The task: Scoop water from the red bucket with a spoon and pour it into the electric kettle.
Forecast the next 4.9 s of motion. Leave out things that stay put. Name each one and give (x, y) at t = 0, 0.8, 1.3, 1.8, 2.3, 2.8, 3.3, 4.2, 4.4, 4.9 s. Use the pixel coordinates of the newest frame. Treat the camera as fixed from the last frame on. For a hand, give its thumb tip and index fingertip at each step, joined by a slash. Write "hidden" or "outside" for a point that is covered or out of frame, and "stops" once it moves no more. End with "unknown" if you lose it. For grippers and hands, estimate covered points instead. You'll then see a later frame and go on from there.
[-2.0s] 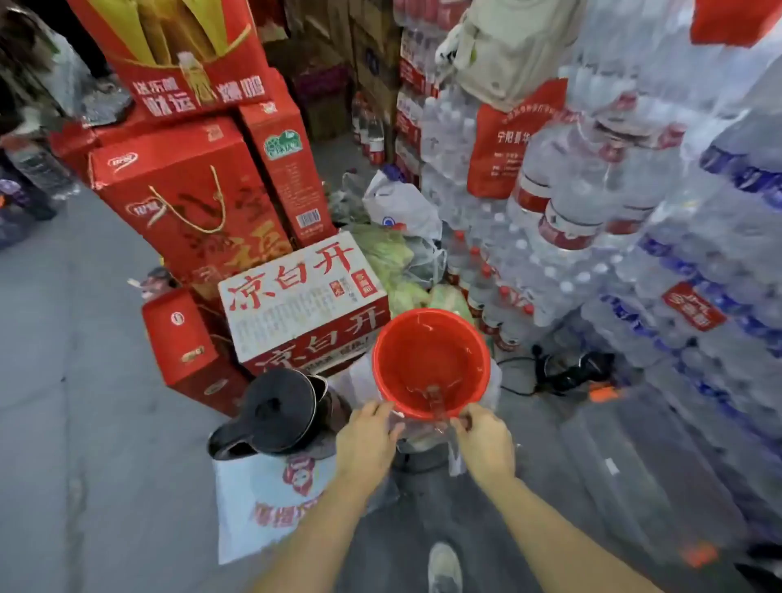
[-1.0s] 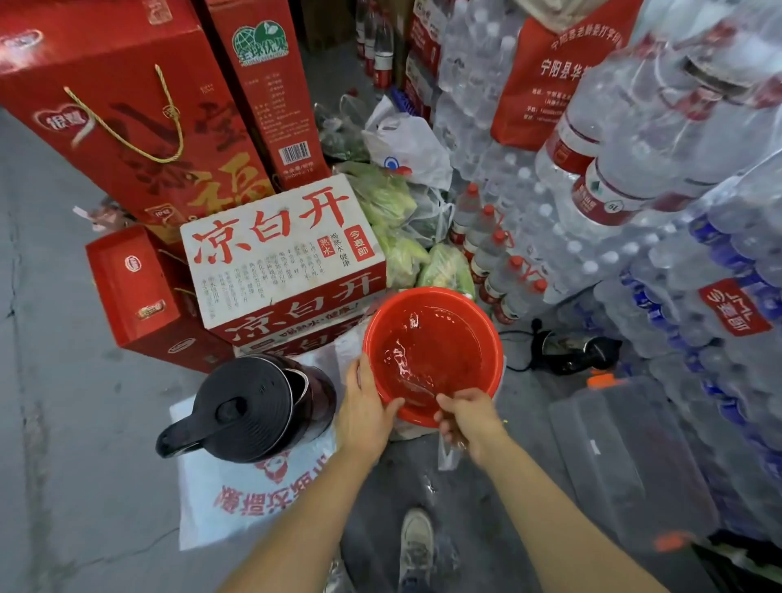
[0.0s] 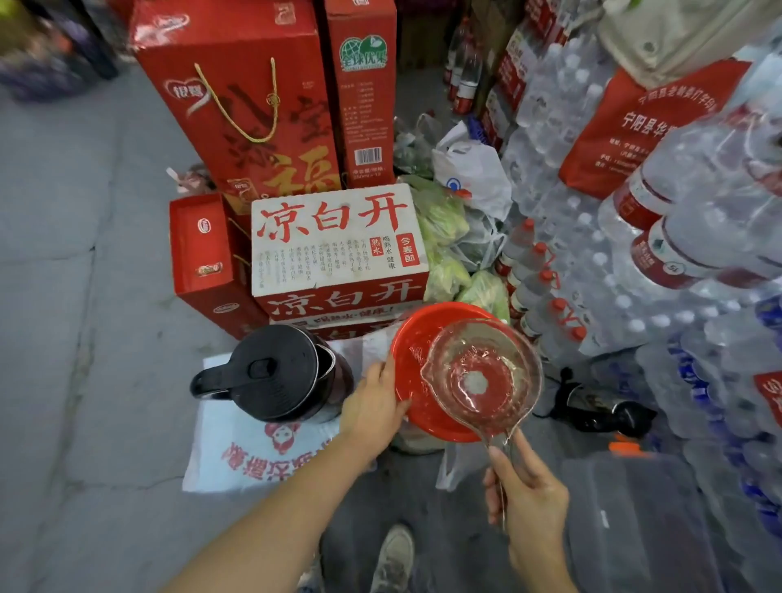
clear plastic ladle: (481, 380) (412, 394) (327, 384) (315, 376) (316, 364) (311, 365) (303, 361) (328, 343) (468, 384) (454, 373)
black and dark red electric kettle: (286, 375) (291, 379) (262, 393) (252, 393) (256, 392) (254, 392) (251, 394) (259, 395) (265, 391) (277, 386)
left hand: (410, 397)/(394, 353) (290, 407)/(273, 310) (231, 420)/(216, 334) (177, 407)/(151, 335) (192, 362)/(160, 342) (170, 357)/(168, 331) (168, 361)/(164, 345) (164, 362)/(149, 316) stops
right hand: (491, 452)/(513, 421) (430, 481)/(457, 431) (349, 472)/(389, 420) (336, 455)/(365, 407) (336, 437)/(352, 395) (327, 436)/(350, 390) (324, 435)/(352, 384) (336, 412)/(376, 366) (470, 440)/(513, 398) (466, 399)/(468, 351)

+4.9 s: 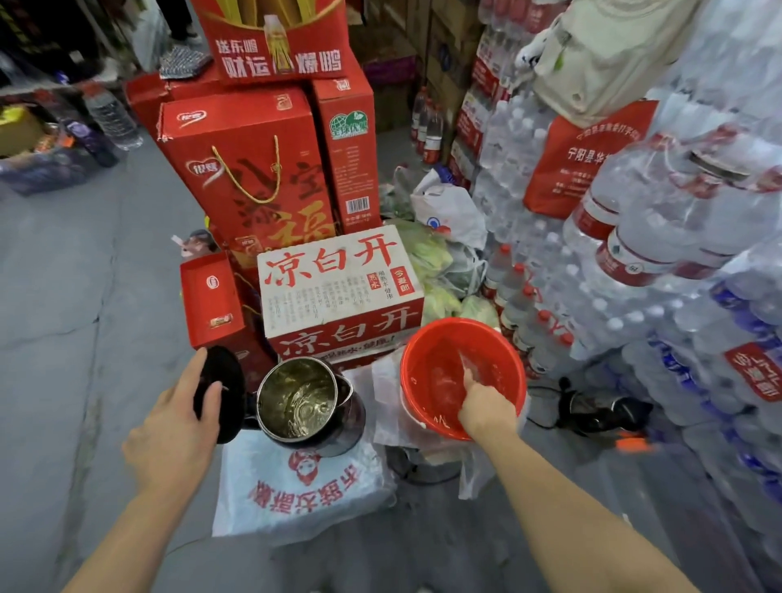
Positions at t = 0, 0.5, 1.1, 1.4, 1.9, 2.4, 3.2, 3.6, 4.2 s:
clear plastic ladle: (462, 377) (468, 385) (384, 371) (356, 370) (347, 367) (323, 361) (464, 380) (458, 380) (446, 376)
black and dark red electric kettle: (307, 406) (305, 406) (280, 415) (269, 417) (267, 419) (270, 418) (292, 412) (302, 408) (295, 410)
right hand: (475, 399)/(471, 357) (493, 440)/(511, 408) (401, 456)/(430, 405) (367, 449)/(386, 391) (361, 440)/(377, 384) (353, 470)/(333, 402) (485, 428)/(483, 374) (477, 409)/(476, 377) (466, 443)/(487, 405)

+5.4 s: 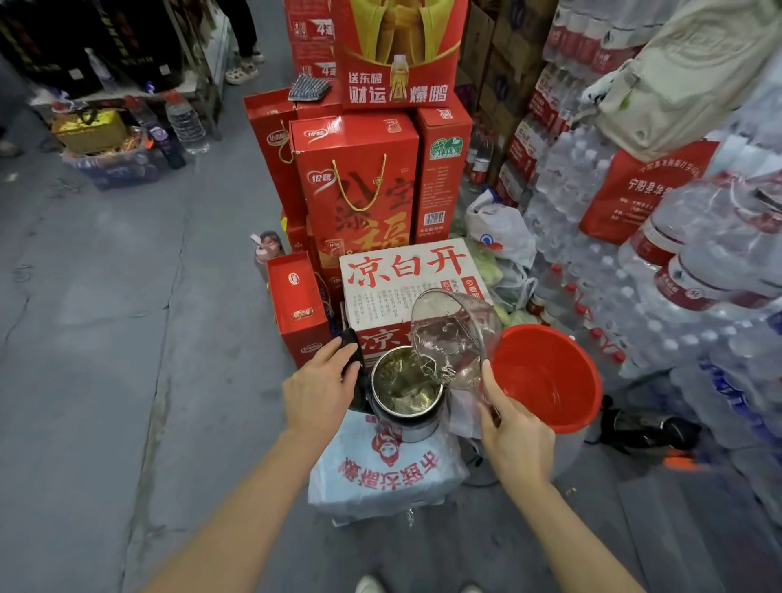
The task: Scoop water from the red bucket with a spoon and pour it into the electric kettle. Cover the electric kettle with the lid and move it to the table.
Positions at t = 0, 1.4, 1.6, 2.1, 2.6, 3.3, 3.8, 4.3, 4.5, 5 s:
clear plastic ladle: (455, 342) (534, 390) (534, 390) (534, 390) (534, 390) (534, 390) (534, 390) (534, 390) (534, 390) hidden
black and dark red electric kettle: (406, 391) (427, 387) (425, 386) (411, 381) (402, 382) (421, 376) (553, 412) hidden hidden hidden
left hand: (354, 365)/(351, 347) (401, 386)/(389, 342) (422, 396)/(417, 361) (425, 427)/(426, 394) (353, 372)/(356, 384) (370, 359)/(367, 379) (482, 343)/(468, 375) unknown
right hand: (478, 412)/(484, 365) (515, 417)/(531, 392) (468, 389)/(474, 372) (436, 379)/(443, 366) (434, 380)/(436, 367) (464, 388)/(458, 370) (607, 470)/(616, 435) unknown

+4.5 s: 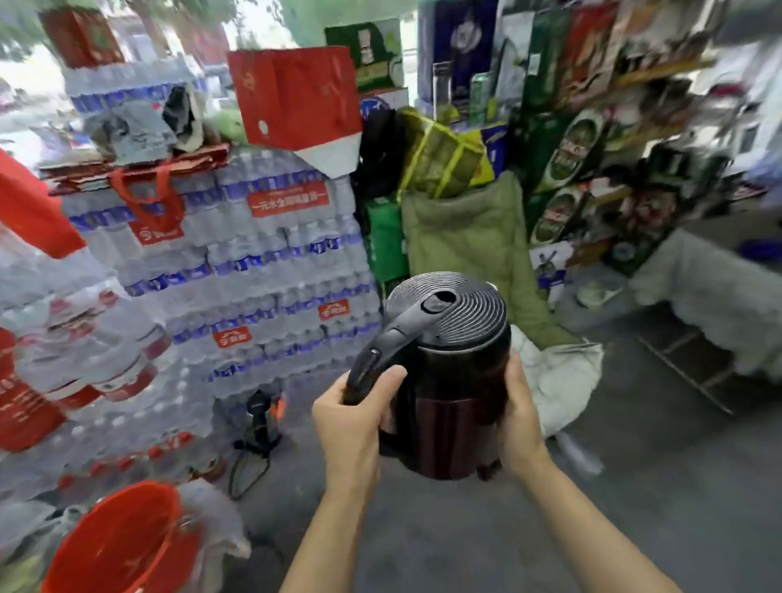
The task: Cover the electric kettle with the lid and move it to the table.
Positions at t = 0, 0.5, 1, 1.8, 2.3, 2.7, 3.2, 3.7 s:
black and dark red electric kettle: (445, 377) (714, 326) outside outside outside outside outside outside
left hand: (405, 367)/(385, 399) (690, 274)/(655, 290) outside outside outside outside outside outside
right hand: (500, 347)/(479, 330) outside/(775, 299) outside outside outside outside outside outside

